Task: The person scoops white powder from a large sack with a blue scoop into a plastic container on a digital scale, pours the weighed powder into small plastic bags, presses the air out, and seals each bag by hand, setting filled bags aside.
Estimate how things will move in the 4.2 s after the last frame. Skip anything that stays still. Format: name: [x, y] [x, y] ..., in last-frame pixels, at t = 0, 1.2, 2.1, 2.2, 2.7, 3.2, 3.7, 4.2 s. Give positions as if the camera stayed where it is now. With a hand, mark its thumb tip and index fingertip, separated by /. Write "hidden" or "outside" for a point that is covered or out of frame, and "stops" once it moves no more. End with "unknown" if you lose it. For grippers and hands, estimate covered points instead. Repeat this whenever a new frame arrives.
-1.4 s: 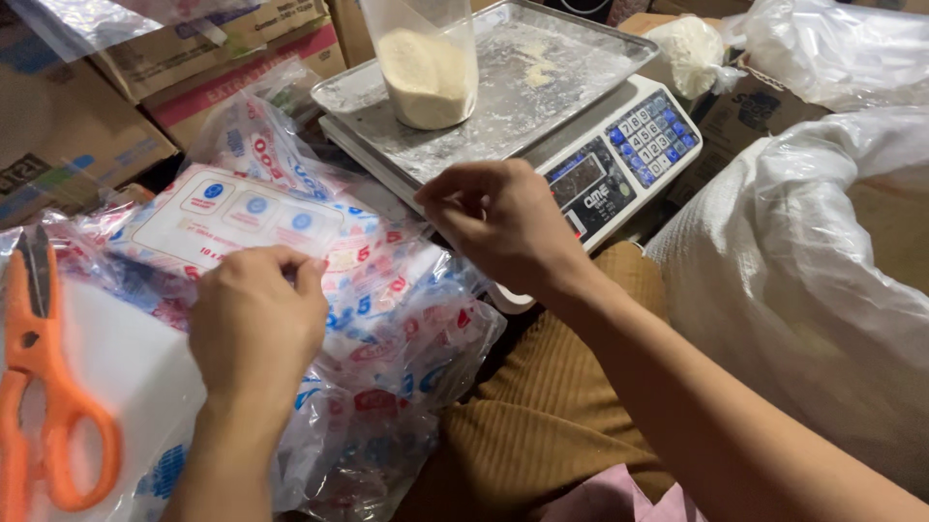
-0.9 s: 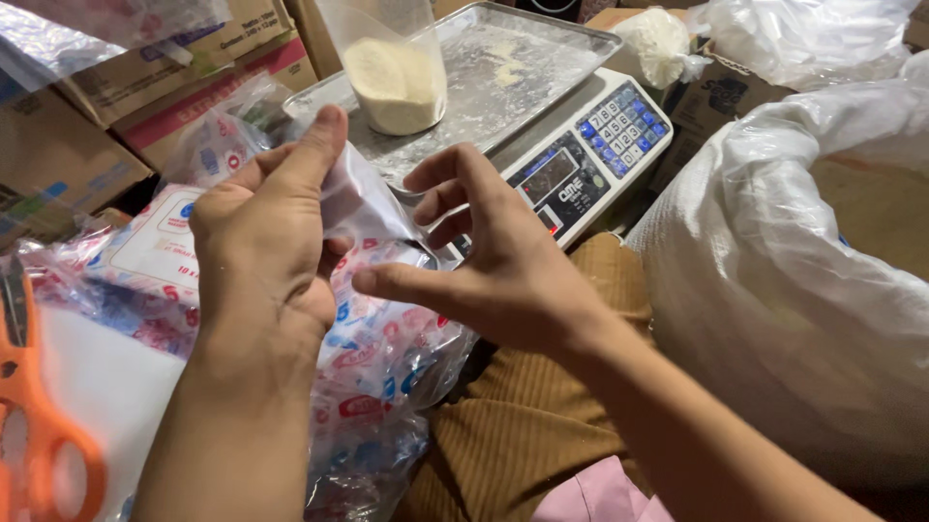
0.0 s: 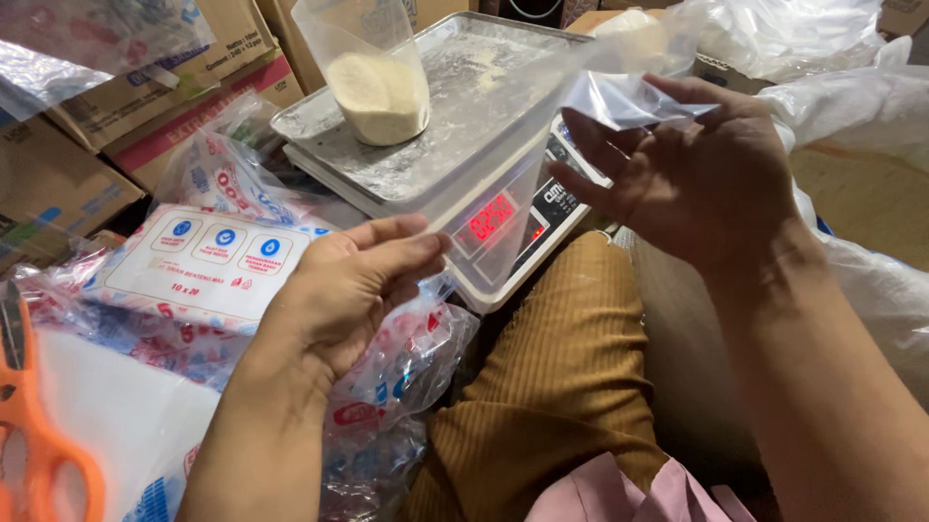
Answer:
clear plastic measuring cup: [367, 73] [367, 73] [367, 73] [367, 73] [367, 73] [367, 73] [371, 25] outside
small clear plastic bag: [530, 167] [408, 208] [473, 188] [473, 179] [297, 104] [275, 108] [304, 90] [305, 89]
left hand: [421, 241]/[422, 228] [290, 133]/[300, 160] [411, 133]/[407, 127] [411, 140]/[436, 137] [228, 65]/[258, 47] [249, 84]/[253, 74] [320, 63]/[315, 35] [332, 32]/[327, 16]
right hand: [661, 85]/[613, 105] [558, 240]/[544, 246] [509, 177]/[531, 166] [500, 165]/[516, 151] [421, 81]/[420, 12] [384, 50]/[417, 55] outside outside

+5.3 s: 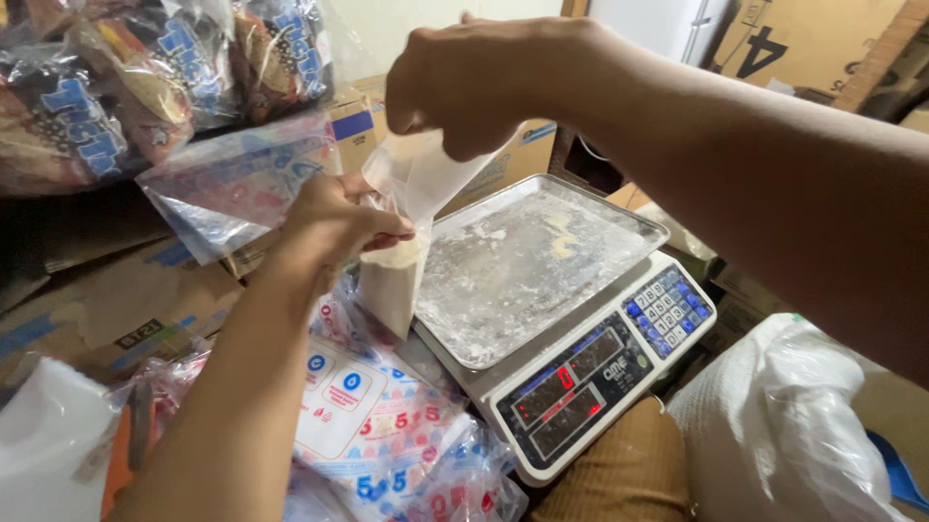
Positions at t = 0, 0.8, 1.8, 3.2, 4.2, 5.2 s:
clear plastic measuring cup: [431, 167] [801, 266] hidden outside [499, 238] [499, 238]
small clear plastic bag: [392, 276] [607, 298] [796, 469] [746, 461] [705, 440] outside
left hand: [406, 225]/[403, 196] [623, 224]/[603, 174] [838, 469]/[805, 389] [760, 450]/[747, 384] [708, 443]/[686, 375] [670, 509]/[648, 489]
right hand: [466, 127]/[440, 129] [921, 297]/[869, 245] outside outside [635, 270]/[619, 273] outside/[802, 513]

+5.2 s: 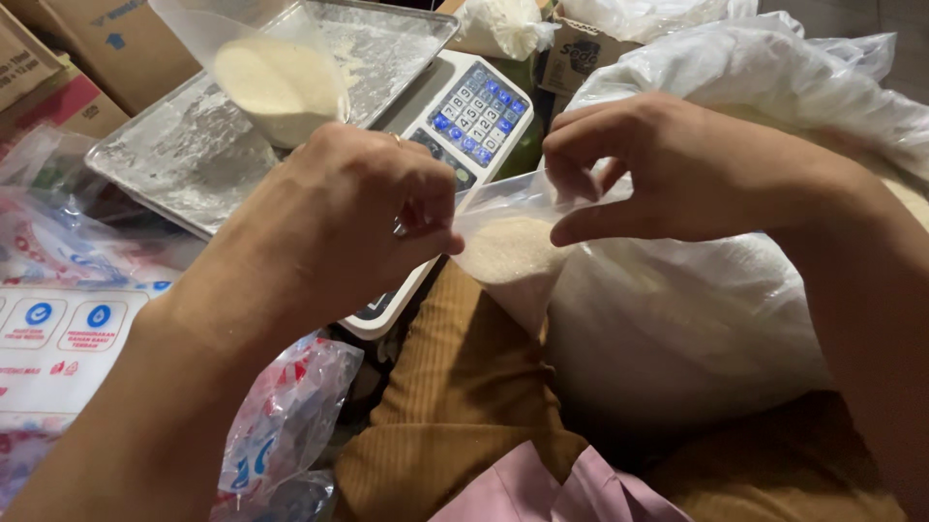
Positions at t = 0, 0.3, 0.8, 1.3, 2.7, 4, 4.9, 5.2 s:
small clear plastic bag: [515, 254] [505, 257] [514, 259] [495, 235] [493, 243] [617, 211] [477, 210] [472, 275]
left hand: [463, 242]/[435, 231] [453, 243]/[435, 243] [544, 263]/[458, 130] [530, 234]/[504, 234] [489, 191]/[498, 201] [613, 40]/[622, 18] [468, 149]/[486, 136] [484, 221]/[491, 202]
right hand: [560, 240]/[596, 200] [560, 244]/[535, 163] [541, 189]/[507, 207] [499, 176]/[494, 235] [607, 4]/[590, 35] [579, 155]/[597, 113] [508, 144]/[501, 164] [508, 187]/[491, 206]

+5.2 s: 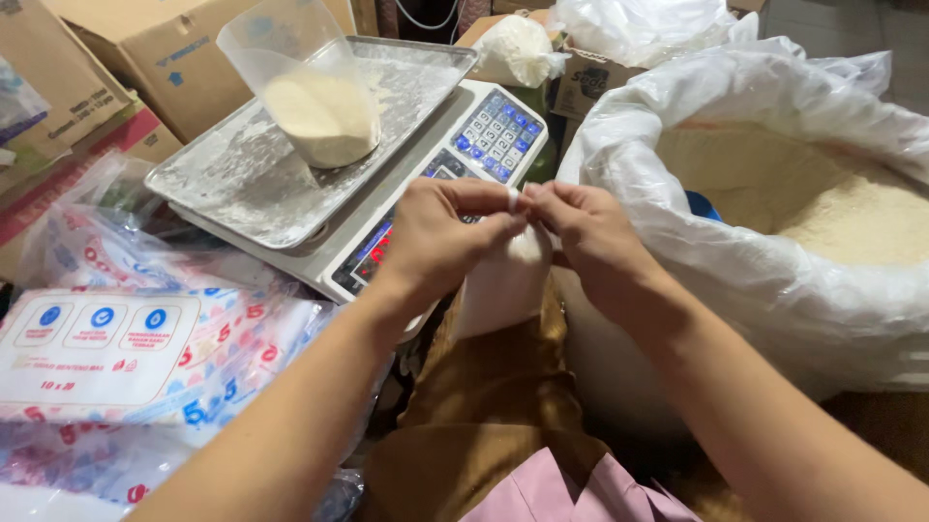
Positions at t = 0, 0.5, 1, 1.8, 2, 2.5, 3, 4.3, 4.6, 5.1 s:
small clear plastic bag: [505, 276] [526, 246] [512, 286] [504, 280] [500, 283] [499, 279] [507, 277] outside outside hidden
left hand: [517, 222]/[523, 205] [516, 262]/[512, 225] [499, 217]/[450, 180] [498, 203]/[455, 151] [498, 207]/[449, 158] [512, 213]/[528, 203] [513, 226]/[524, 218] outside outside outside
right hand: [537, 193]/[521, 212] [506, 231]/[519, 214] [520, 222]/[513, 214] [521, 238]/[524, 224] [508, 232]/[516, 226] [522, 193]/[522, 221] [523, 182]/[516, 211] outside outside outside

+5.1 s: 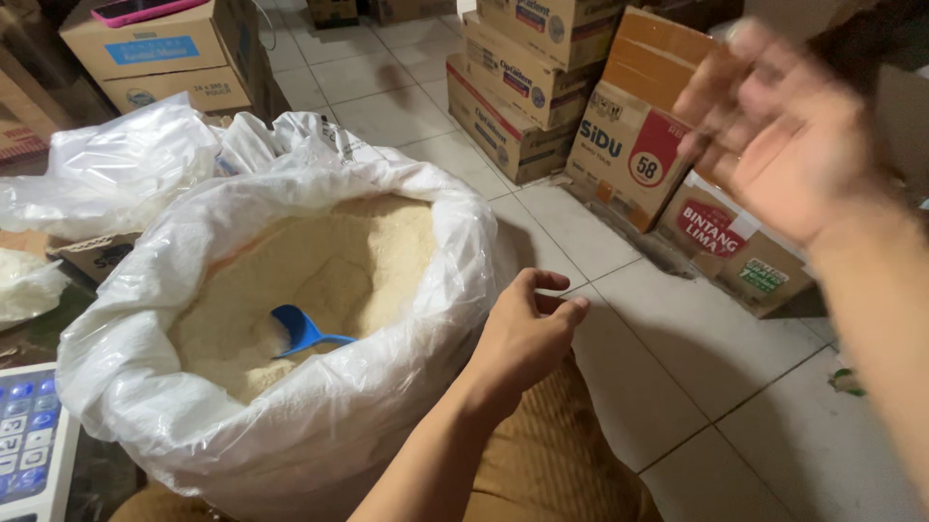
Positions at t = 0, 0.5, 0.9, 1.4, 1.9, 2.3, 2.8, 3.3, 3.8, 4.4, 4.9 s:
small clear plastic bag: hidden hidden hidden hidden hidden outside outside outside outside [51, 512] [92, 441]
left hand: [579, 303]/[562, 290] [527, 269]/[538, 338] [325, 454]/[320, 416] outside outside outside unknown
right hand: [759, 86]/[734, 55] [611, 260]/[598, 253] [359, 403]/[354, 412] outside outside outside outside outside outside [92, 411]/[67, 441] [143, 394]/[123, 366]

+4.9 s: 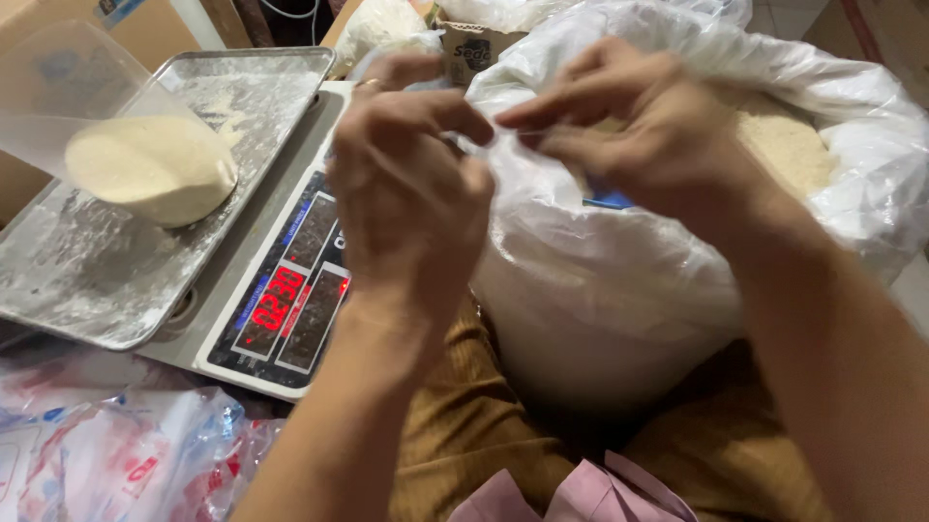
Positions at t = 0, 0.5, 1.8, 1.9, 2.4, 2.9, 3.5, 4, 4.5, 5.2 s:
small clear plastic bag: [508, 167] [456, 181] [346, 206] [329, 216] [393, 245] [416, 230] [424, 223] [388, 169] [449, 159] [434, 171]
blue plastic scoop: [610, 199] [644, 157] outside outside [128, 24] [108, 13] [121, 10] [240, 17] [644, 59] [575, 133]
left hand: [458, 141]/[459, 121] [403, 152]/[438, 128] [291, 169]/[325, 147] [278, 175]/[310, 154] [349, 194]/[380, 183] [374, 188]/[399, 175] [380, 177]/[403, 171] [331, 155]/[336, 131] [407, 141]/[407, 117] [386, 151]/[395, 126]
right hand: [541, 154]/[532, 123] [671, 172]/[669, 161] outside/[555, 18] outside [194, 6]/outside outside/[197, 15] outside/[212, 17] [329, 10]/[337, 43] [720, 66]/[715, 86] [611, 177]/[610, 170]

